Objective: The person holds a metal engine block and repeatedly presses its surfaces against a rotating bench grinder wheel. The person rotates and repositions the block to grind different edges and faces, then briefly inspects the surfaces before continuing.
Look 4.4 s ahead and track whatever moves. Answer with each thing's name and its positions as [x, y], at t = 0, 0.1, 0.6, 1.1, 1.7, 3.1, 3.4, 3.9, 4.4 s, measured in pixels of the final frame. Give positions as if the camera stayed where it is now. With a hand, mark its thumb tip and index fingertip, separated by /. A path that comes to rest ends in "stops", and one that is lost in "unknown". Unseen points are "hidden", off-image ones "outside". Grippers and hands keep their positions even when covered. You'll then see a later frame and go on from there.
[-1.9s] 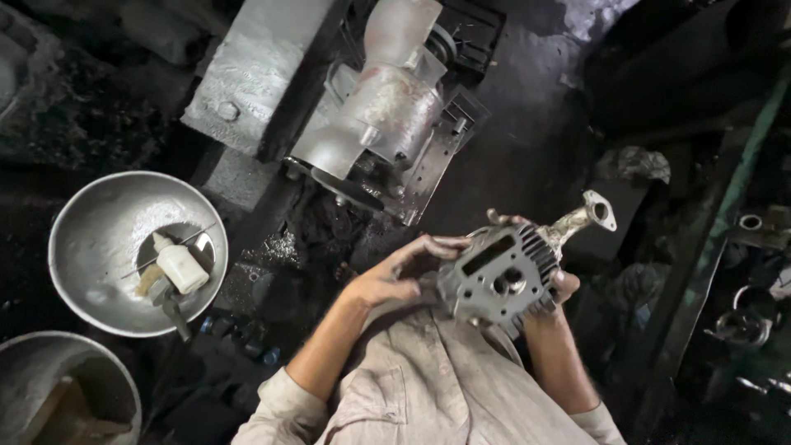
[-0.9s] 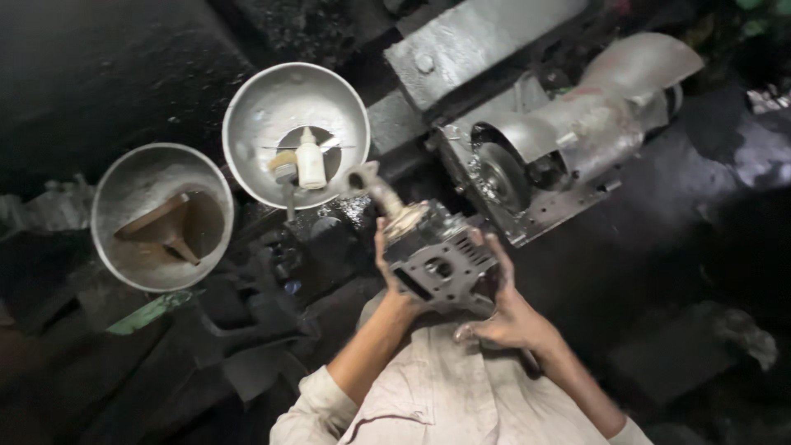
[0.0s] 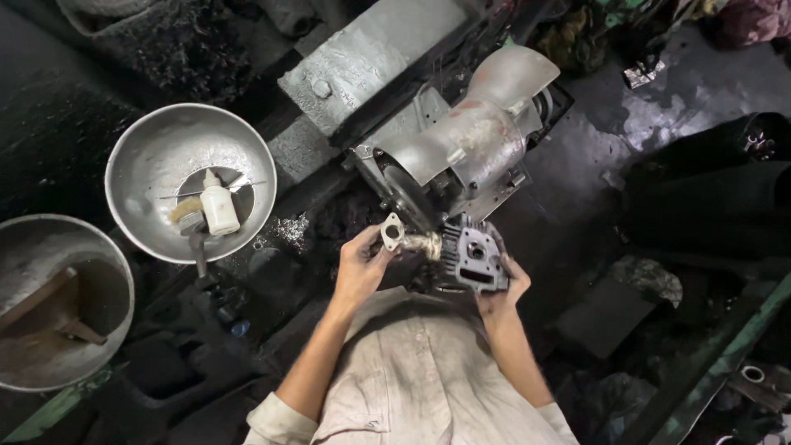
finned metal engine block with curved pipe: [470, 255] [465, 250] [458, 252] [525, 263] [469, 251] [484, 264] [477, 259] [461, 251] [479, 263]
left hand: [396, 244]/[396, 228] [391, 237]/[389, 224] [393, 236]/[388, 219] [425, 271]/[430, 254] [389, 242]/[386, 229] [395, 263]/[391, 252] [401, 251]/[379, 209] [380, 218]/[377, 211] [389, 246]/[380, 237]
right hand: [505, 254]/[492, 230] [497, 248]/[480, 229] [491, 243]/[472, 234] [568, 264]/[547, 208] [500, 243]/[481, 217] [526, 252]/[510, 231] [526, 253]/[496, 226] [493, 222]/[475, 226] [523, 226]/[495, 229]

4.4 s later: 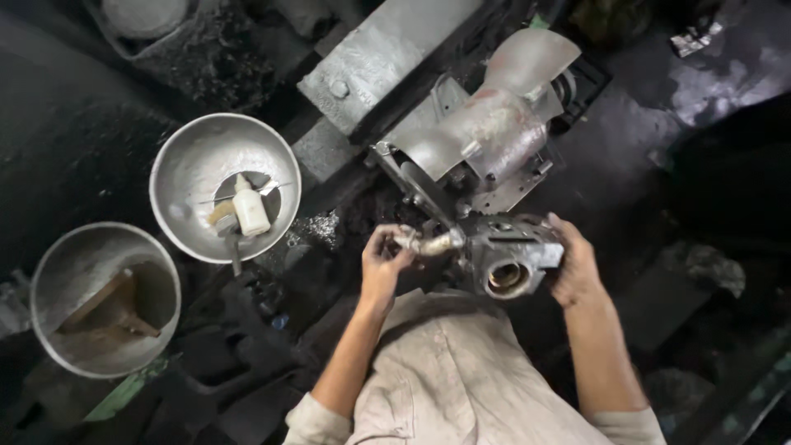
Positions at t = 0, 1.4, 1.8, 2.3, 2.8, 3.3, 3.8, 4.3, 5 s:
finned metal engine block with curved pipe: [507, 255] [501, 236] [481, 226] [527, 276] [495, 247] [496, 227] [521, 261] [492, 241] [477, 251]
left hand: [414, 241]/[405, 232] [410, 199]/[412, 207] [400, 190]/[408, 200] [417, 237]/[421, 248] [394, 207]/[409, 223] [387, 190]/[420, 204] [390, 214]/[411, 234] [418, 229]/[411, 217] [415, 207]/[406, 207]
right hand: [553, 215]/[524, 219] [510, 244]/[518, 221] [500, 217]/[493, 226] [613, 291]/[579, 243] [526, 286]/[527, 215] [511, 258]/[527, 209] [531, 312]/[568, 231] [526, 211]/[499, 221] [507, 213]/[483, 233]

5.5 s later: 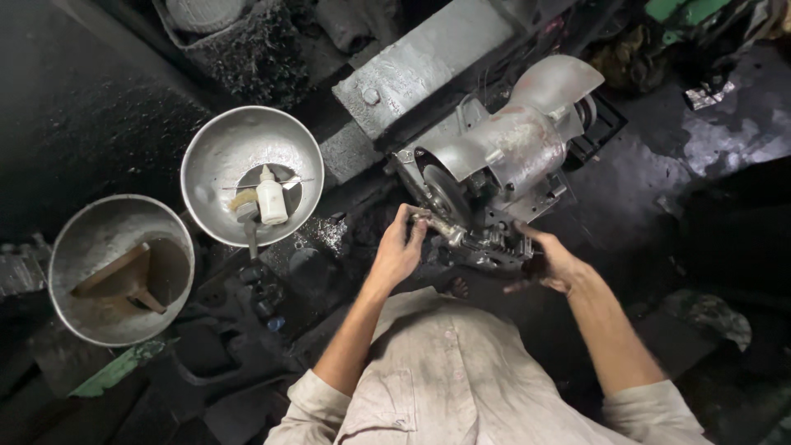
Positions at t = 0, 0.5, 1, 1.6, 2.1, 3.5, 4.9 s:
finned metal engine block with curved pipe: [492, 246] [516, 268] [549, 313] [539, 294] [538, 297] [492, 326] [481, 276]
left hand: [425, 217]/[422, 216] [450, 275]/[449, 233] [555, 248]/[568, 273] [531, 229]/[534, 247] [535, 229]/[533, 249] [493, 260]/[504, 269] [443, 218]/[434, 215]
right hand: [518, 223]/[494, 238] [557, 263]/[533, 257] [597, 323]/[557, 320] [540, 318]/[566, 292] [543, 322]/[569, 295] [529, 337]/[509, 326] [517, 266]/[497, 266]

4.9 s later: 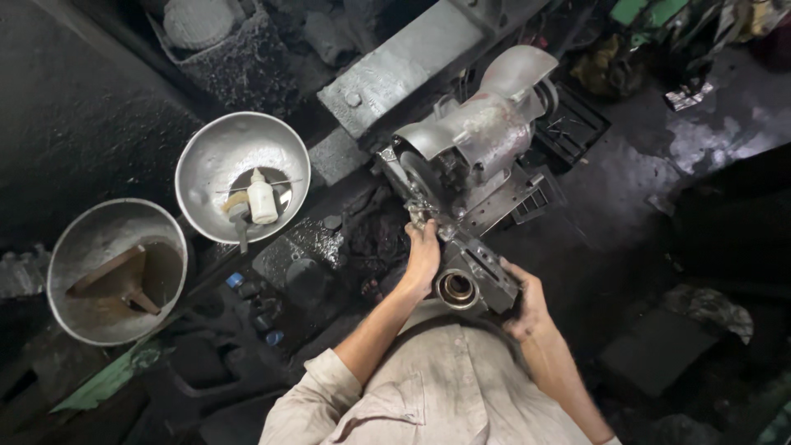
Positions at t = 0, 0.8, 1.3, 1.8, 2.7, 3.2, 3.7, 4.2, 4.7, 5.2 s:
finned metal engine block with curved pipe: [471, 273] [476, 274] [494, 284] [548, 345] [502, 270] [501, 271] [482, 272] [488, 291] [486, 294] [500, 292]
left hand: [431, 218]/[424, 217] [438, 220]/[433, 219] [466, 221]/[462, 219] [537, 324]/[558, 299] [483, 221]/[487, 221] [480, 224]/[480, 219] [460, 237]/[456, 230] [464, 249]/[453, 242] [468, 249]/[457, 245] [487, 246]/[477, 238]
right hand: [504, 260]/[485, 262] [512, 265]/[492, 263] [533, 285]/[515, 280] [594, 332]/[569, 310] [525, 262]/[526, 250] [523, 263]/[519, 249] [495, 257]/[490, 239] [499, 278]/[485, 263] [499, 284]/[486, 266] [519, 283]/[517, 263]

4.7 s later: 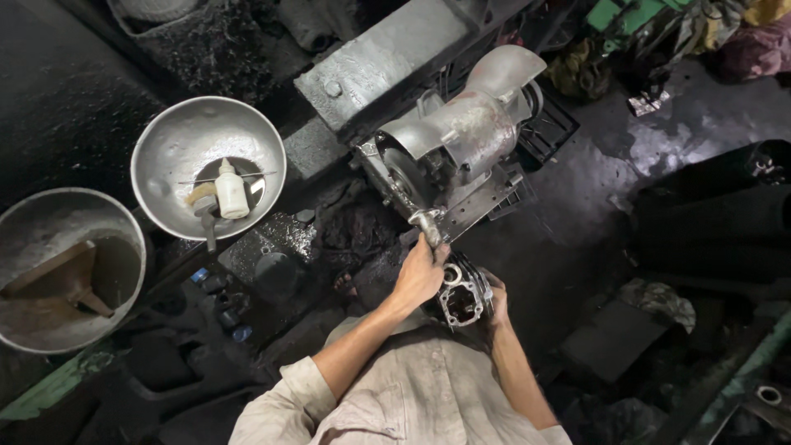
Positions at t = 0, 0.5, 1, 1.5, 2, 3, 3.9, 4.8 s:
finned metal engine block with curved pipe: [462, 290] [475, 289] [488, 290] [477, 284] [456, 271] [377, 280] [402, 250] [366, 238]
left hand: [446, 246]/[435, 242] [466, 244]/[455, 236] [454, 238]/[465, 227] [450, 228]/[466, 222] [421, 228]/[433, 217] [338, 293]/[370, 274] [377, 228]/[396, 223] [375, 267]/[338, 213]
right hand: [474, 281]/[462, 263] [494, 280]/[492, 260] [495, 292]/[510, 275] [490, 286]/[500, 263] [463, 261]/[475, 240] [429, 303]/[432, 257] [459, 206]/[444, 212] [452, 202]/[444, 199]

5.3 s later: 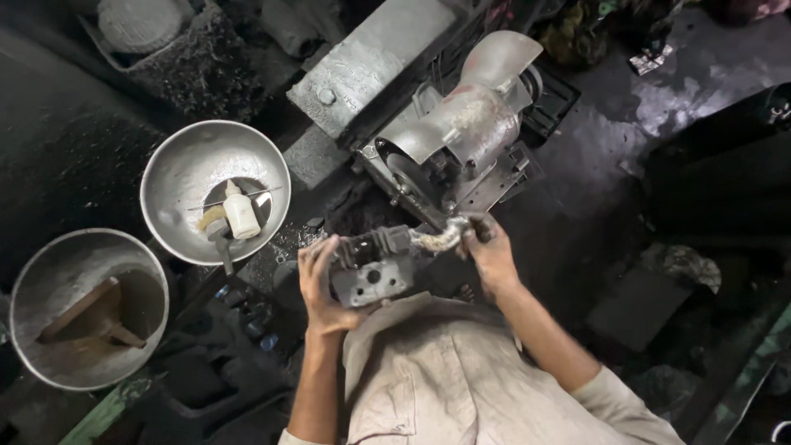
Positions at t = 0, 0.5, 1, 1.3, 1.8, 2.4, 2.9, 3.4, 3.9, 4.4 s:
finned metal engine block with curved pipe: [374, 266] [430, 274] [382, 283] [374, 251] [380, 229] [404, 275] [396, 288] [399, 263] [410, 242] [431, 279]
left hand: [388, 298]/[334, 239] [442, 326]/[416, 281] [336, 297]/[362, 278] [332, 260]/[353, 250] [343, 238]/[358, 224] [421, 322]/[391, 275] [391, 348]/[398, 312] [383, 311]/[399, 281] [387, 294]/[405, 256] [427, 341]/[450, 323]
right hand: [462, 229]/[455, 222] [460, 288]/[434, 260] [471, 245]/[457, 249] [456, 210]/[453, 228] [446, 183]/[451, 205] [447, 187]/[442, 214] [429, 221]/[423, 227] [449, 205]/[450, 217] [469, 201]/[474, 214] [476, 265]/[444, 258]

